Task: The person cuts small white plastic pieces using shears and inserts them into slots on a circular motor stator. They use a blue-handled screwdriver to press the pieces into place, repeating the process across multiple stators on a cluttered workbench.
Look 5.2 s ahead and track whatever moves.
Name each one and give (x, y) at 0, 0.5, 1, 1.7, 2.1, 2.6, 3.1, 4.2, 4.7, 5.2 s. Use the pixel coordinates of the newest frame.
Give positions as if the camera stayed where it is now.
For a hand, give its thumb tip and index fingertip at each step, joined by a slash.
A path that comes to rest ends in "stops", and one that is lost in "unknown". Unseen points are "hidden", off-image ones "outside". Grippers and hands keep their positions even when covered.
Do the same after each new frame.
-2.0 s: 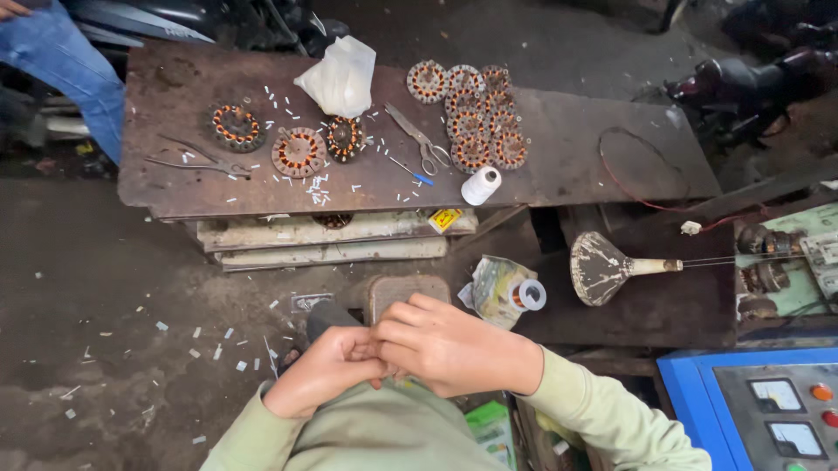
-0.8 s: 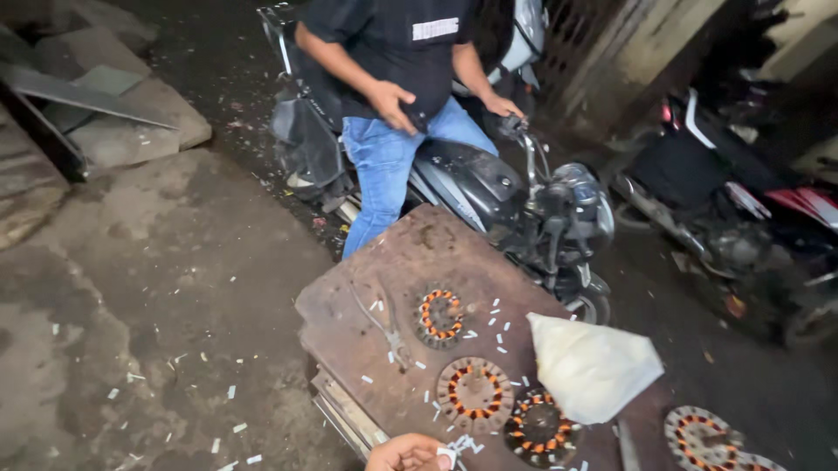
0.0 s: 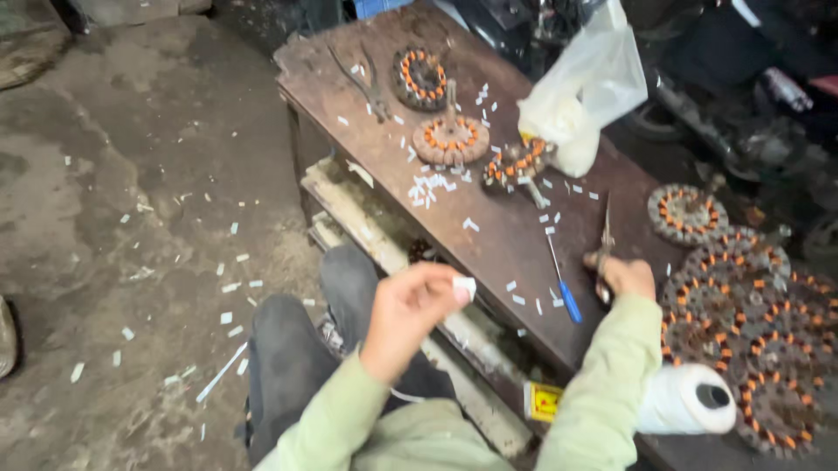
large metal shears: (605, 249) (488, 333) (512, 308) (502, 295) (500, 297) (485, 291) (509, 227) (476, 297) (470, 280) (460, 310)
small white plastic piece: (463, 288) (474, 269) (469, 235) (449, 210) (441, 207) (434, 193) (447, 218) (419, 317) (428, 270) (453, 265)
left hand: (461, 294)/(459, 278) (472, 276)/(471, 267) (466, 240)/(459, 234) (448, 217)/(455, 206) (443, 218)/(447, 204) (441, 203)/(440, 192) (443, 224)/(446, 219) (410, 324)/(420, 317) (425, 272)/(429, 266) (451, 267)/(452, 262)
right hand: (588, 255)/(600, 268) (467, 361)/(467, 362) (461, 357)/(469, 356) (455, 349)/(471, 355) (454, 346)/(468, 354) (449, 343)/(459, 347) (453, 275)/(467, 275) (424, 330)/(442, 327) (438, 325)/(445, 321) (434, 343)/(448, 348)

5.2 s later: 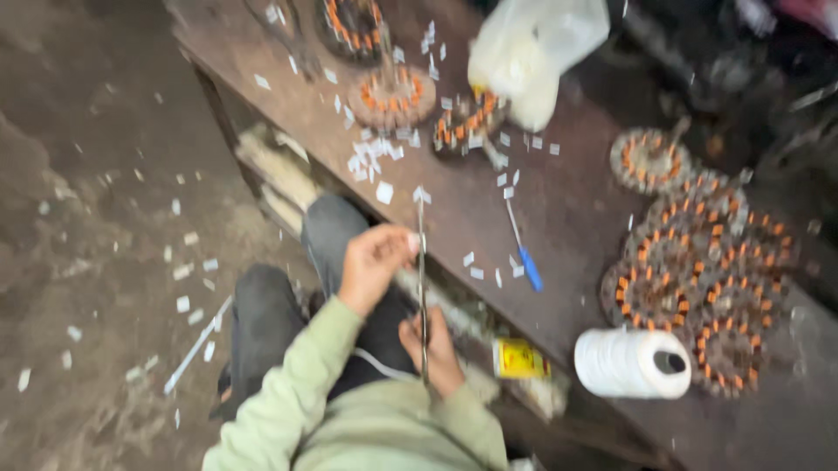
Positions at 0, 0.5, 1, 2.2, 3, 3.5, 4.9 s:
large metal shears: (423, 294) (418, 284) (412, 279) (411, 277) (410, 271) (411, 268) (401, 266)
left hand: (413, 245)/(414, 238) (408, 242)/(409, 234) (404, 240)/(404, 230) (405, 243)/(404, 237) (404, 244)/(403, 237) (405, 245)/(404, 238) (394, 245)/(392, 239)
right hand: (402, 325)/(418, 328) (389, 315)/(416, 321) (394, 316)/(410, 311) (399, 311)/(413, 318) (396, 305)/(408, 297) (389, 304)/(409, 287) (391, 294)/(406, 288)

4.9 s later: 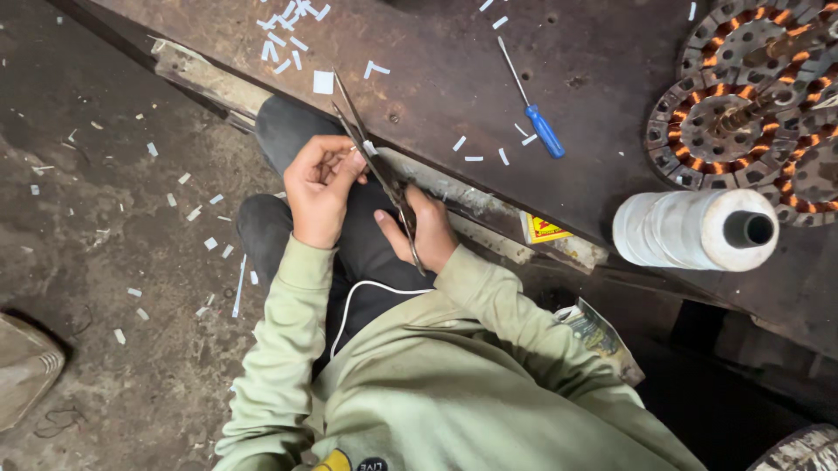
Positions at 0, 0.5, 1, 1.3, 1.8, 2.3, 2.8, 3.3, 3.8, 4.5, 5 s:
large metal shears: (380, 177) (382, 171) (377, 159) (383, 170) (382, 166) (385, 168) (441, 191) (449, 182) (461, 179) (469, 183) (471, 185)
small white plastic piece: (365, 149) (367, 147) (361, 138) (374, 144) (372, 143) (362, 130) (244, 21) (239, 11) stops
left hand: (361, 155)/(355, 148) (361, 156)/(357, 149) (358, 146)/(352, 141) (362, 150)/(355, 144) (365, 148)/(358, 134) (359, 135)/(353, 123) (227, 8)/(227, 0) (305, 70)/(301, 50) (307, 110)/(316, 90) (303, 108)/(309, 99) (311, 108)/(319, 100)
right hand: (377, 214)/(395, 200) (374, 219)/(396, 212) (379, 204)/(398, 207) (363, 223)/(395, 196) (379, 210)/(391, 193) (372, 226)/(397, 201) (406, 238)/(420, 231) (421, 236)/(431, 230) (427, 233)/(439, 222) (428, 226)/(435, 224) (436, 234)/(436, 232)

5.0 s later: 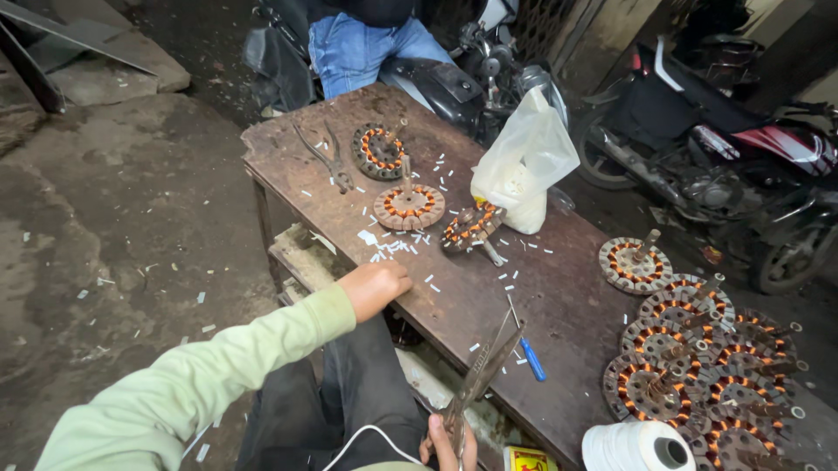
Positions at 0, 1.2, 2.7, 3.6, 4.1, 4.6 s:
large metal shears: (471, 386) (454, 368) (449, 370) (456, 365) (453, 367) (558, 330)
small white plastic piece: hidden (459, 323) (451, 337) (453, 350) (448, 339) hidden
left hand: (393, 291)/(400, 289) (455, 327)/(456, 317) (452, 339)/(454, 330) (452, 349)/(453, 342) (444, 340)/(446, 331) (385, 244)/(373, 234)
right hand: (435, 419)/(434, 420) (422, 398)/(434, 407) (414, 400)/(431, 408) (420, 392)/(433, 401) (422, 406)/(437, 431) (541, 354)/(547, 368)

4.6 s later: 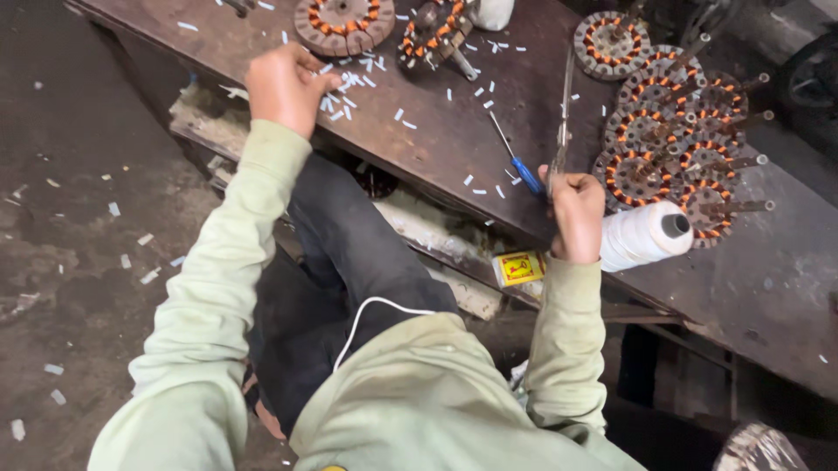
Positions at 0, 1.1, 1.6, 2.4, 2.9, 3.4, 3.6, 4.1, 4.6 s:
large metal shears: (562, 137) (563, 107) stops
dark copper-wound stator with white inserts: (436, 33) (436, 33) (451, 80) (470, 139) (440, 138) (455, 134) (455, 134) (453, 132) (458, 128)
small white plastic piece: hidden (508, 119) (569, 124) (529, 108) (501, 112) stops
left hand: (335, 79)/(314, 68) (486, 103)/(483, 101) (476, 60)/(459, 21) (503, 119)/(512, 91) (481, 122)/(488, 95) (490, 117)/(479, 82) (492, 115)/(492, 91) (489, 121)/(490, 99) (491, 120)/(489, 97)
right hand: (547, 168)/(551, 181) (517, 123)/(520, 111) (571, 131)/(575, 123) (536, 114)/(542, 106) (509, 123)/(512, 114) (513, 119)/(513, 104) (513, 118)/(511, 105) (517, 126)/(507, 111) (522, 125)/(510, 111)

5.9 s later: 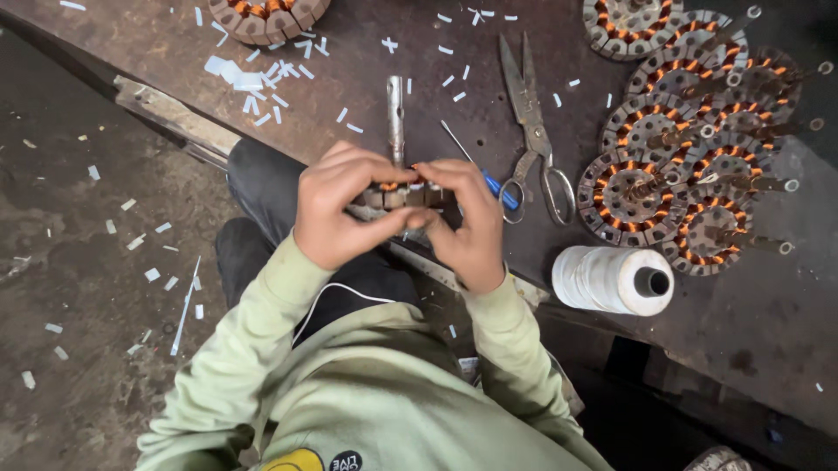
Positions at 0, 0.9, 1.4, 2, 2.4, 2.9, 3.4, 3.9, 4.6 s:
blue-handled screwdriver: (481, 170) (492, 158) (486, 124) (548, 137) (545, 120) (505, 163) (436, 169) (365, 176) (533, 130)
dark copper-wound stator with white inserts: (401, 198) (415, 140) (416, 146) (418, 142) (415, 143) (422, 154) (451, 141) (422, 145) (432, 142)
left hand: (412, 212)/(402, 177) (431, 152)/(406, 116) (428, 159)/(408, 121) (436, 164)/(416, 128) (441, 162)/(420, 123) (439, 169)/(419, 134) (418, 151)/(419, 128) (417, 171)/(404, 135) (454, 169)/(435, 127)
right hand: (406, 213)/(428, 170) (499, 180)/(510, 175) (486, 149)/(505, 147) (606, 135)/(608, 128) (589, 97)/(602, 103) (530, 160)/(546, 148) (395, 190)/(382, 152) (335, 212)/(318, 192) (579, 126)/(585, 120)

